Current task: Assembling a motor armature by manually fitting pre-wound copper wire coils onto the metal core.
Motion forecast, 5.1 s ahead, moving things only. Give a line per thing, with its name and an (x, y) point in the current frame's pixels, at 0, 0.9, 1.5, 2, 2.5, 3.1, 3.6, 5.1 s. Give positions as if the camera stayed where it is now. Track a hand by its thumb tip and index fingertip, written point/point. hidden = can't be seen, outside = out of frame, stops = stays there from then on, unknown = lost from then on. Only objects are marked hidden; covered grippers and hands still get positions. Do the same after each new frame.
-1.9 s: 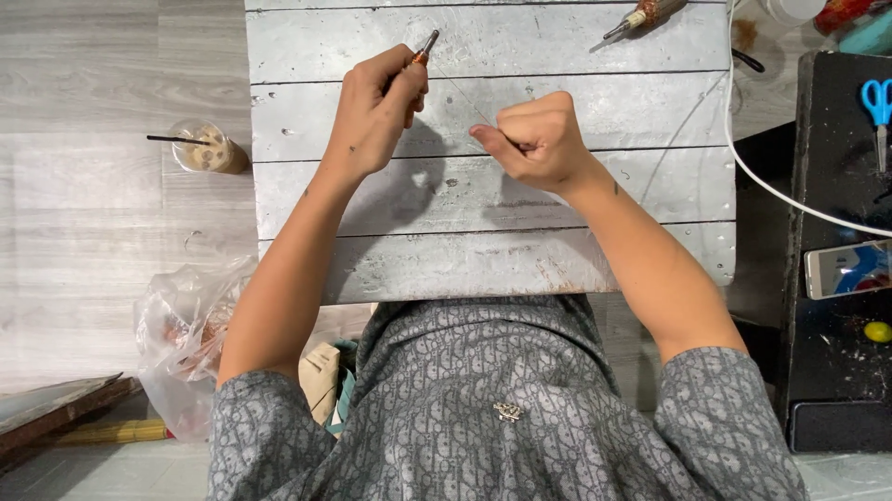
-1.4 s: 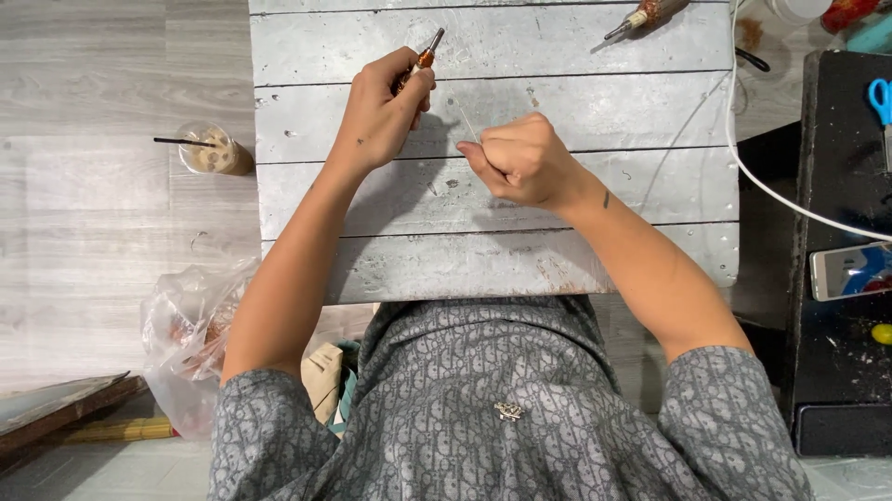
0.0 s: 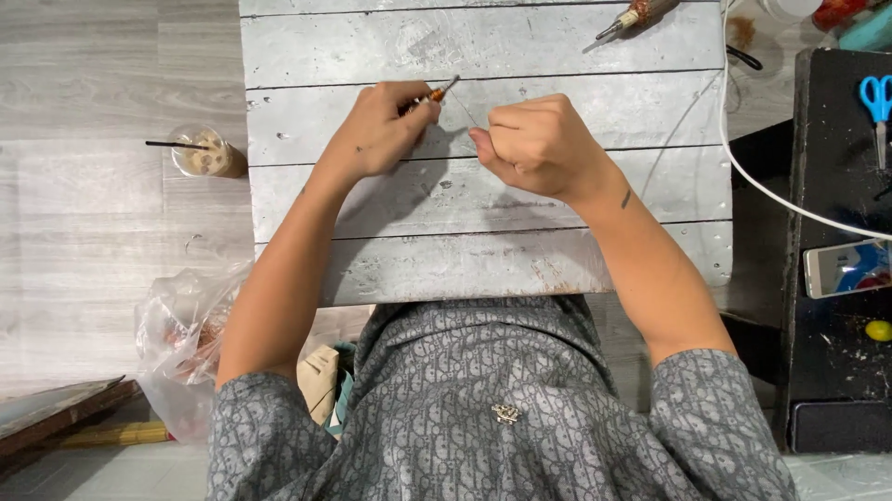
orange-handled winding tool with metal tip: (425, 102) (441, 154) (419, 182) (411, 83) (396, 114) (390, 71) (437, 168) (406, 160)
thin copper wire with small coil: (467, 114) (467, 141) (467, 145) hidden hidden hidden hidden (464, 121)
left hand: (432, 109)/(420, 133) (452, 165)/(425, 177) (440, 180)/(438, 202) (413, 92)/(406, 119) (410, 98)/(403, 125) (400, 77)/(378, 104) (445, 181)/(417, 194) (422, 158)/(431, 180)
right hand: (474, 129)/(519, 158) (469, 129)/(514, 158) (469, 127)/(525, 135) (464, 124)/(509, 153) (482, 90)/(521, 140) (458, 122)/(502, 146) (464, 116)/(511, 139) (468, 106)/(513, 144)

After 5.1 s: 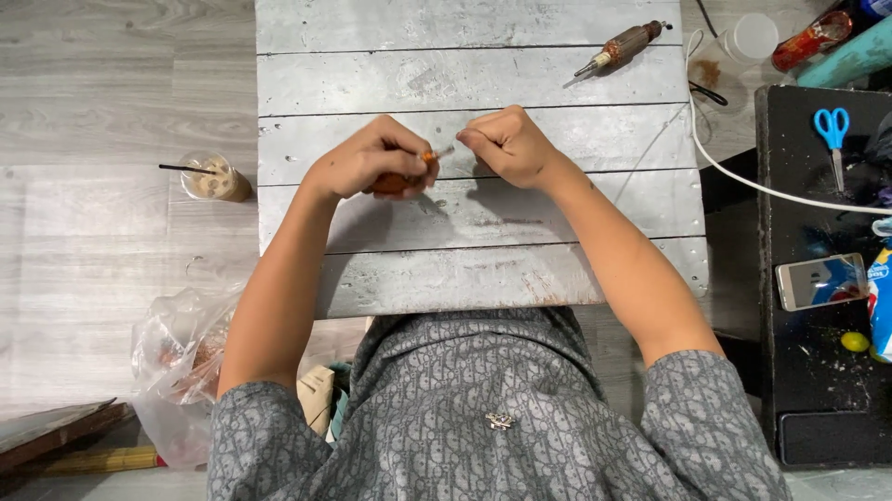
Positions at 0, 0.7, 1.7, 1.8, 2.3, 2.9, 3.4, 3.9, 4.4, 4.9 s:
orange-handled winding tool with metal tip: (406, 173) (425, 156) (425, 129) (433, 158) (424, 137) (422, 118) (421, 130) (414, 133) (432, 136) (422, 129)
thin copper wire with small coil: (457, 142) (456, 132) (462, 134) (462, 135) (441, 153) (448, 126) (454, 125) (460, 118) (461, 118) (469, 109)
left hand: (421, 171)/(428, 191) (441, 151)/(437, 175) (443, 129)/(437, 154) (447, 158)/(438, 182) (430, 148)/(424, 151) (436, 121)/(428, 146) (443, 108)/(430, 152) (433, 106)/(416, 145) (453, 120)/(425, 156) (442, 113)/(416, 153)
right hand: (460, 129)/(501, 162) (459, 126)/(496, 165) (465, 114)/(498, 158) (459, 122)/(494, 158) (448, 146)/(474, 161) (458, 120)/(480, 147) (457, 139)/(451, 123) (459, 135)/(467, 97) (456, 127)/(461, 100) (468, 111)/(462, 100)

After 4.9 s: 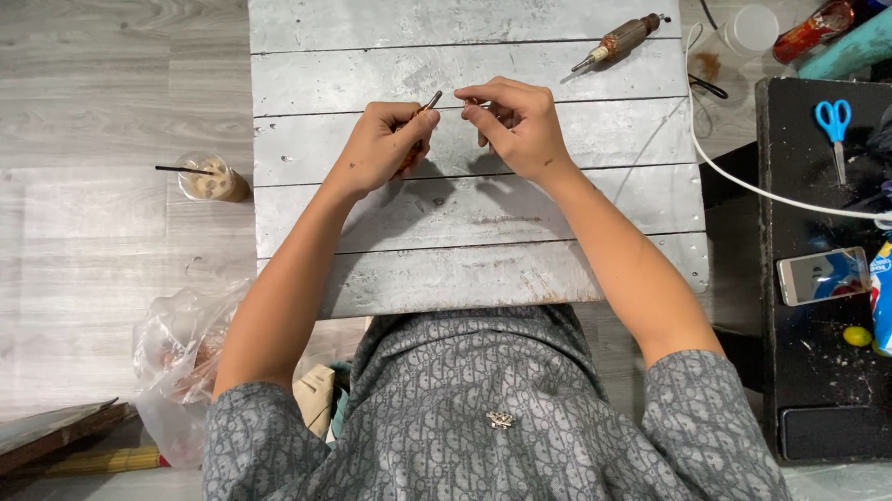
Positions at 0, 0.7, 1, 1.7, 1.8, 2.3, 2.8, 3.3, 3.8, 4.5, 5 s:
orange-handled winding tool with metal tip: (417, 128) (415, 130) (403, 122) (413, 125) (412, 121) (412, 122) (403, 121) (415, 128) (425, 138) (435, 139) (432, 131)
thin copper wire with small coil: (464, 107) (456, 108) (459, 103) (458, 107) (459, 109) (462, 115) (450, 116) (449, 126) (457, 128) (463, 129) (457, 121)
left hand: (437, 112)/(411, 152) (437, 113)/(411, 153) (427, 102)/(401, 143) (437, 115)/(419, 152) (435, 110)/(415, 148) (445, 109)/(421, 149) (441, 105)/(430, 118) (449, 126)/(441, 134) (456, 150)/(431, 133) (463, 144)/(443, 134) (444, 130)/(430, 126)
right hand: (463, 110)/(457, 98) (456, 116)/(459, 114) (473, 103)/(476, 108) (471, 124)/(482, 126) (470, 126)/(479, 127) (465, 133)/(466, 134) (455, 135)/(465, 143) (448, 131)/(453, 124) (458, 121)/(461, 122) (468, 111)/(474, 116) (458, 119)/(464, 123)

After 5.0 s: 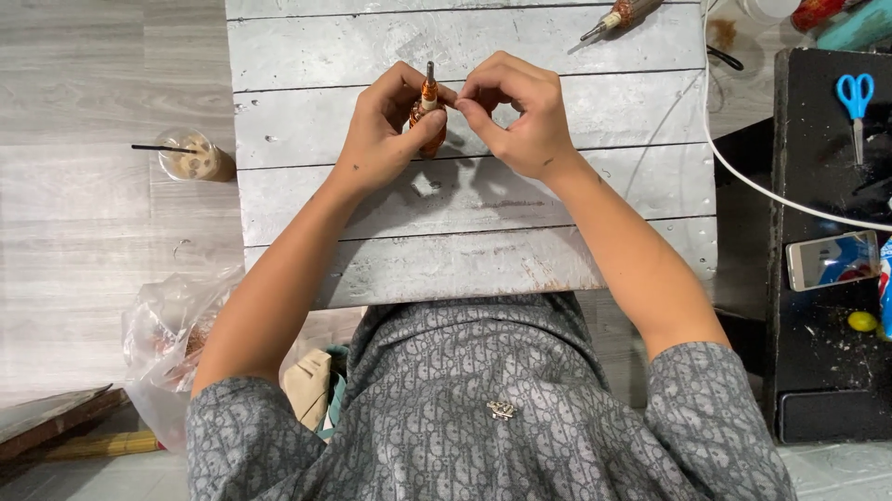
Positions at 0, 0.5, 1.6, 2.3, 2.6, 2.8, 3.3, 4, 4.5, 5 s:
orange-handled winding tool with metal tip: (428, 111) (431, 110) (420, 138) (412, 114) (413, 122) (408, 121) (413, 125) (425, 149) (421, 145) (417, 139)
thin copper wire with small coil: (456, 100) (453, 97) (449, 110) (453, 100) (455, 96) (452, 98) (454, 105) (467, 141) (464, 146) (461, 137)
left hand: (441, 111)/(426, 106) (432, 97)/(441, 102) (448, 97)/(441, 113) (445, 99)/(436, 111) (449, 107)/(440, 112) (445, 108)/(439, 113) (444, 113)/(442, 116) (463, 156)/(460, 152) (461, 150)/(455, 148) (457, 141)/(449, 142)
right hand: (456, 98)/(463, 103) (455, 94)/(459, 95) (449, 111)/(453, 102) (461, 99)/(460, 100) (453, 107)/(462, 97) (455, 108)/(465, 100) (450, 112)/(463, 110) (467, 119)/(468, 123) (495, 62)/(495, 61) (497, 51)/(499, 54)

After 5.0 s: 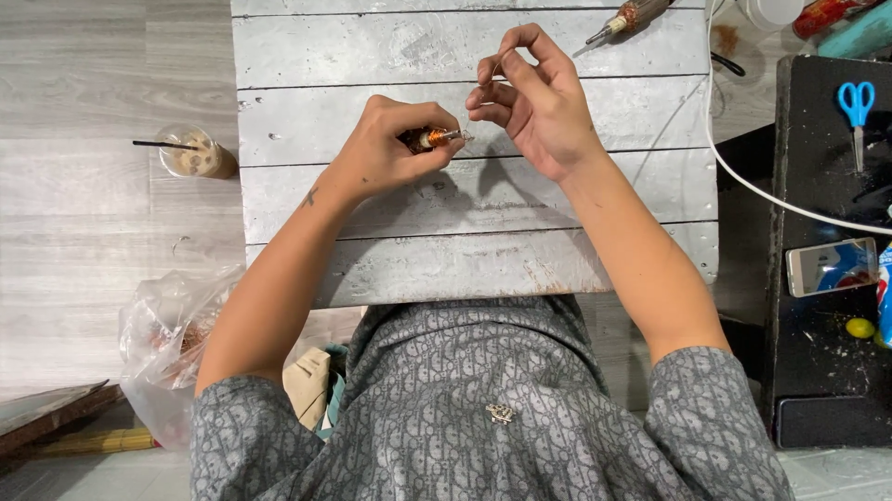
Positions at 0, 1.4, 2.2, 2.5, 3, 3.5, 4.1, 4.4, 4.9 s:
orange-handled winding tool with metal tip: (422, 139) (414, 129) (411, 122) (414, 119) (399, 107) (369, 89) (351, 81) (348, 83) (379, 86)
thin copper wire with small coil: (467, 138) (462, 133) (461, 117) (462, 116) (465, 88) (463, 56) (464, 50) (462, 60) (483, 71)
left hand: (463, 142)/(454, 143) (453, 130)/(444, 135) (447, 118)/(441, 121) (446, 115)/(435, 119) (430, 100)/(425, 109) (402, 70)/(397, 81) (374, 49)/(369, 63) (374, 46)/(363, 60) (407, 74)/(402, 86)
right hand: (504, 53)/(506, 56) (463, 121)/(461, 105) (455, 126)/(467, 104) (467, 116)/(466, 117) (535, 75)/(535, 83) (569, 12)/(567, 26) (593, 4)/(598, 21) (582, 5)/(581, 18) (568, 34)/outside

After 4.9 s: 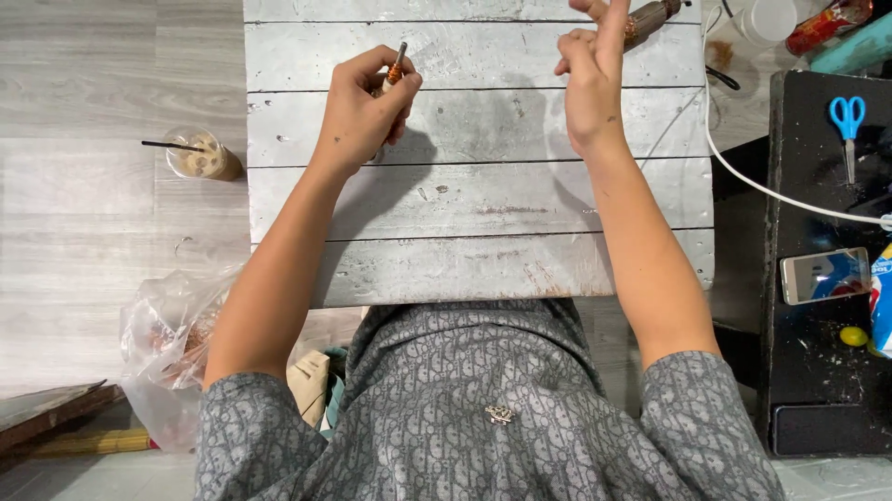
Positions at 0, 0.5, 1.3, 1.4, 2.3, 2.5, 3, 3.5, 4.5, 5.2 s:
orange-handled winding tool with metal tip: (387, 90) (410, 104) (436, 186) (446, 191) (428, 138) (401, 106) (443, 165) (411, 118) (424, 158) (431, 128)
thin copper wire with small coil: (488, 78) (450, 96) (455, 164) (463, 166) (438, 146) (438, 131) (457, 147) (442, 126) (452, 166) (458, 138)
left hand: (415, 79)/(410, 90) (439, 97)/(431, 109) (461, 224)/(442, 228) (457, 213)/(438, 217) (418, 160)/(411, 149) (415, 116)/(378, 119) (445, 175)/(420, 180) (426, 130)/(388, 136) (420, 169)/(396, 165) (434, 135)/(425, 136)
right hand: (569, 44)/outside (457, 118)/(454, 53) (462, 139)/(452, 154) (471, 146)/(458, 148) (450, 144)/(459, 157) (454, 136)/(453, 147) (496, 113)/(473, 127) (456, 117)/(438, 117) (492, 130)/(459, 132) (471, 120)/(459, 145)

